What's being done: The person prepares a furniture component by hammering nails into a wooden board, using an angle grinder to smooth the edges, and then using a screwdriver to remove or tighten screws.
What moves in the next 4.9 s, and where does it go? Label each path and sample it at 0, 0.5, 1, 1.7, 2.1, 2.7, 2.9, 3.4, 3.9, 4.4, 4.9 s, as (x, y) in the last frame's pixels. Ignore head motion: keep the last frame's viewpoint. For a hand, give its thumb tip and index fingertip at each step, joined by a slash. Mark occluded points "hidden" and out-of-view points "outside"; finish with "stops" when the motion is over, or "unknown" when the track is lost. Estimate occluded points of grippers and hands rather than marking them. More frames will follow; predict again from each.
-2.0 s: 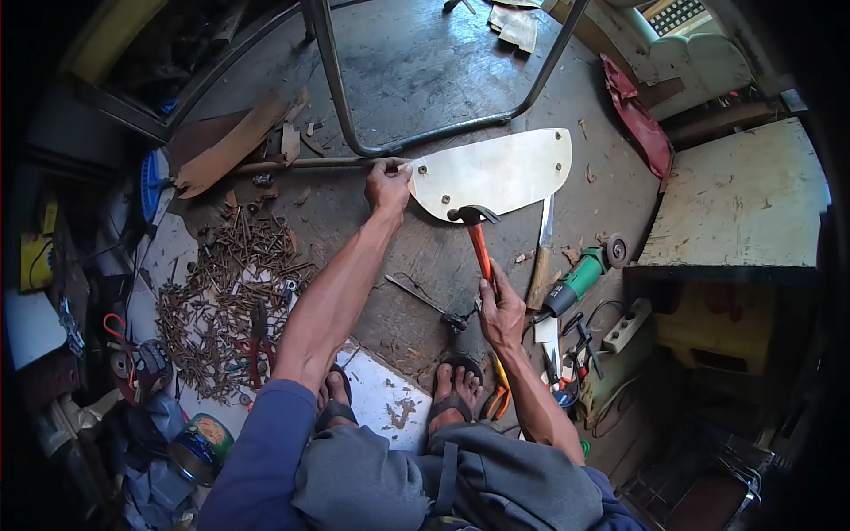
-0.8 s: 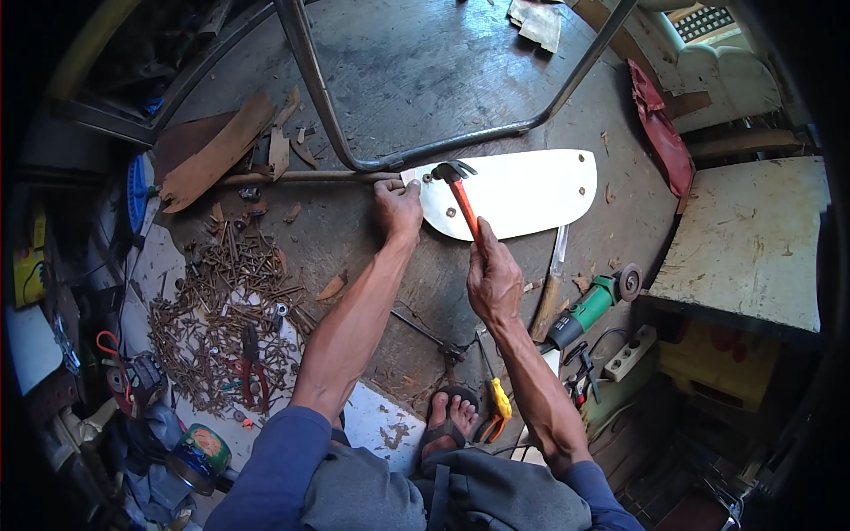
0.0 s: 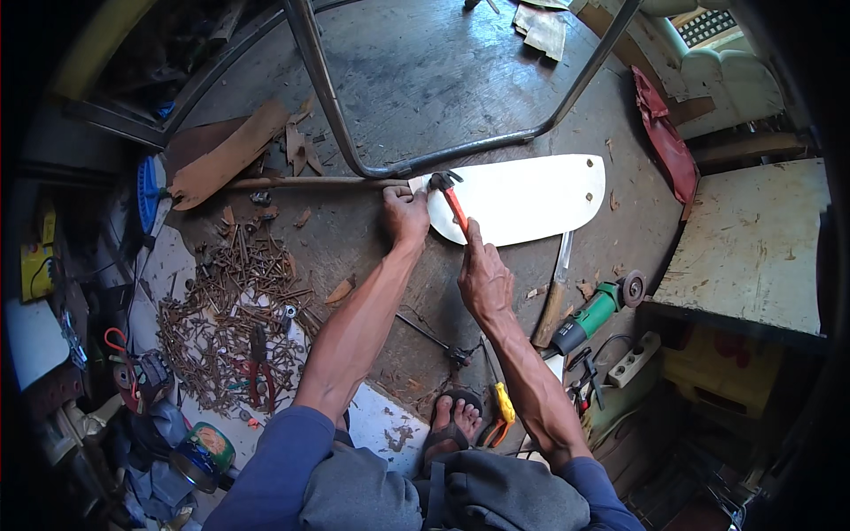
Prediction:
pale curved plywood board: (511, 199) (497, 187) (501, 190) (504, 187) (505, 185) (498, 176) (496, 176) (496, 174) (496, 173) (494, 173) (509, 232)
orange-handled claw hammer: (457, 210) (472, 210) (453, 175) (442, 180) (444, 173) (444, 149) (436, 172) (438, 156) (436, 167) (456, 175) (554, 217)
left hand: (422, 188)/(409, 189) (409, 175)/(396, 177) (413, 173)/(400, 179) (415, 174)/(408, 186) (411, 169)/(401, 179) (406, 175)/(397, 185) (403, 171)/(393, 180) (407, 173)/(396, 183) (406, 170)/(395, 180) (409, 175)/(403, 173) (379, 217)/(380, 204)
right hand: (471, 250)/(476, 216) (481, 248)/(488, 221) (464, 223)/(469, 188) (460, 221)/(461, 188) (461, 211)/(462, 179) (455, 197)/(465, 158) (455, 201)/(457, 163) (452, 204)/(456, 163) (452, 212)/(454, 176) (462, 215)/(473, 190) (527, 257)/(539, 253)

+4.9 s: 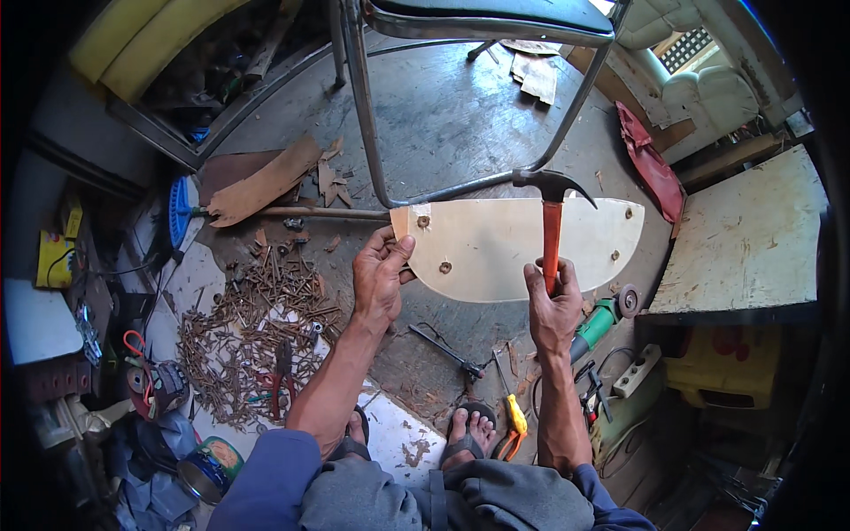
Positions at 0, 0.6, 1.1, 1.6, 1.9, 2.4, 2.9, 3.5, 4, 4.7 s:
pale curved plywood board: (515, 248) (476, 315) (459, 326) (465, 315) (463, 318) (361, 288) (407, 335) (411, 345) (393, 332) (326, 276)
orange-handled claw hammer: (551, 232) (518, 249) (544, 282) (548, 287) (540, 288) (535, 297) (514, 323) stops
left hand: (408, 237)/(407, 228) (398, 334)/(381, 311) (401, 391)/(397, 397) (406, 385)/(408, 388) (408, 384)/(416, 386) (292, 353)/(279, 349) (381, 404)/(402, 388) (382, 411)/(384, 392) (399, 426)/(399, 396) (373, 394)/(365, 367)
right hand: (530, 267)/(541, 265) (502, 296)/(522, 275) (499, 313)/(517, 308) (500, 314)/(518, 307) (499, 314)/(514, 307) (531, 311)/(527, 311) (459, 337)/(441, 308) (439, 368)/(447, 336) (428, 365)/(434, 331) (579, 315)/(578, 319)

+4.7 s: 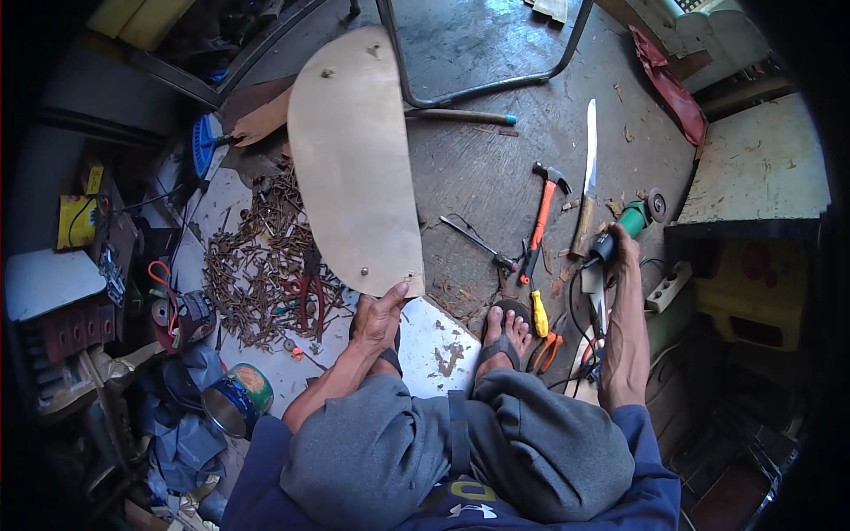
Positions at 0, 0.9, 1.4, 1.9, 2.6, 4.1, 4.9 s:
pale curved plywood board: (355, 162) (335, 194) stops
green angle grinder: (627, 227) (501, 250) (517, 263) (466, 252) (428, 252) (428, 250) (439, 244)
left hand: (404, 287)/(396, 262) (507, 341)/(487, 278) (498, 344)/(486, 272) (390, 247)/(397, 242) (388, 246)/(392, 236) stops
right hand: (611, 222)/(610, 229) (511, 257)/(506, 229) (538, 244)/(516, 233) (466, 266)/(495, 240) (446, 274)/(461, 240) (443, 275)/(459, 238) (450, 266)/(471, 231)

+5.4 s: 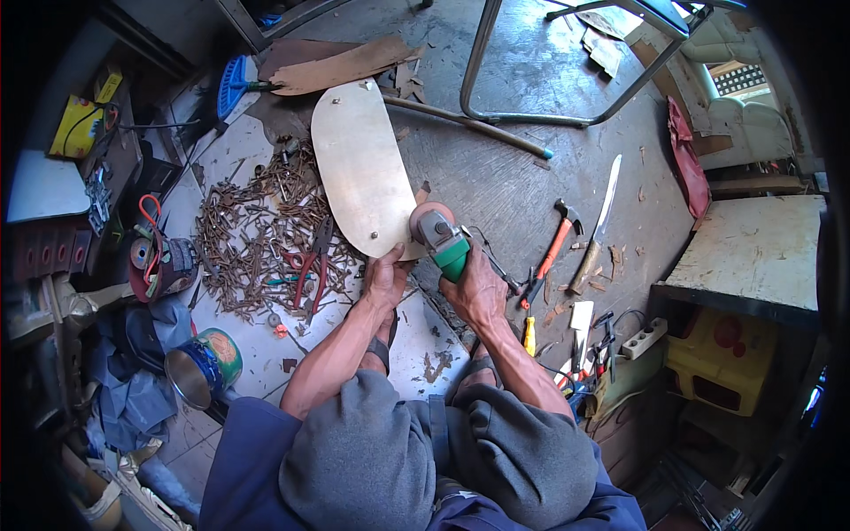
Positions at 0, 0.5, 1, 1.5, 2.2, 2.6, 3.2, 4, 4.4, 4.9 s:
pale curved plywood board: (364, 170) (363, 171) (364, 170) (364, 170) (366, 170) (369, 171) (390, 227) (397, 251) (393, 271) (395, 273)
green angle grinder: (452, 258) (447, 257) (450, 256) (447, 257) (447, 259) (463, 255) (501, 269) (492, 258) (464, 238) (455, 239)
left hand: (402, 243)/(397, 229) (402, 244)/(398, 229) (402, 244)/(398, 229) (402, 246)/(399, 230) (403, 245)/(400, 230) (401, 247)/(397, 230) (408, 342)/(411, 342) (368, 187)/(377, 170) (362, 216)/(377, 201) (365, 218)/(380, 204)
right hand: (448, 281)/(471, 242) (447, 282)/(467, 242) (448, 282)/(470, 241) (446, 284)/(467, 241) (447, 285)/(470, 243) (457, 280)/(482, 245) (486, 283)/(514, 264) (476, 277)/(508, 244) (451, 263)/(484, 214) (444, 264)/(475, 214)

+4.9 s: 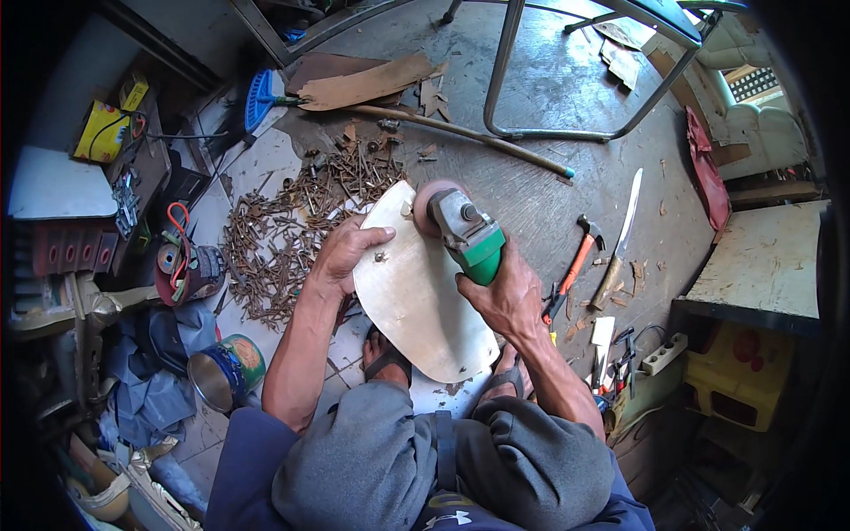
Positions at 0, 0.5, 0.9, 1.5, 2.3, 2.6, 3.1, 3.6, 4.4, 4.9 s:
green angle grinder: (479, 255) (472, 259) (474, 258) (477, 258) (474, 263) (473, 264) stops
right hand: (468, 279)/(499, 230) (461, 283)/(495, 231) (466, 281)/(495, 236) (467, 283)/(497, 235) (466, 289)/(494, 243) (465, 291)/(492, 245) (462, 296)/(493, 244) stops

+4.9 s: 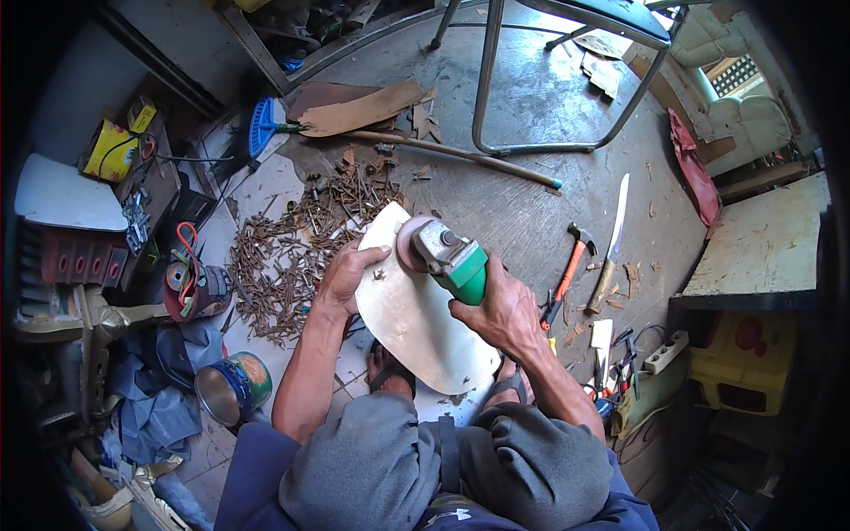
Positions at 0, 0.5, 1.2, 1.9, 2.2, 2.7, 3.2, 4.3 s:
pale curved plywood board: (422, 303) (424, 303) (423, 303) (406, 312) (405, 315) (405, 318) (408, 325) (405, 312)
green angle grinder: (464, 276) (464, 277) (465, 274) (508, 292) (515, 290) (523, 289) (598, 302) (598, 297)
left hand: (387, 252)/(402, 236) (385, 252)/(401, 238) (380, 232)/(402, 232) (352, 242)/(370, 242) (346, 241)/(367, 242) (344, 243)/(370, 245) (377, 237)/(366, 218) (553, 377)/(590, 347)
right hand: (462, 306)/(485, 253) (461, 308)/(484, 253) (462, 308)/(485, 252) (493, 315)/(516, 275) (501, 313)/(522, 281) (508, 306)/(523, 281) (603, 298)/(584, 289) (618, 288)/(593, 274)

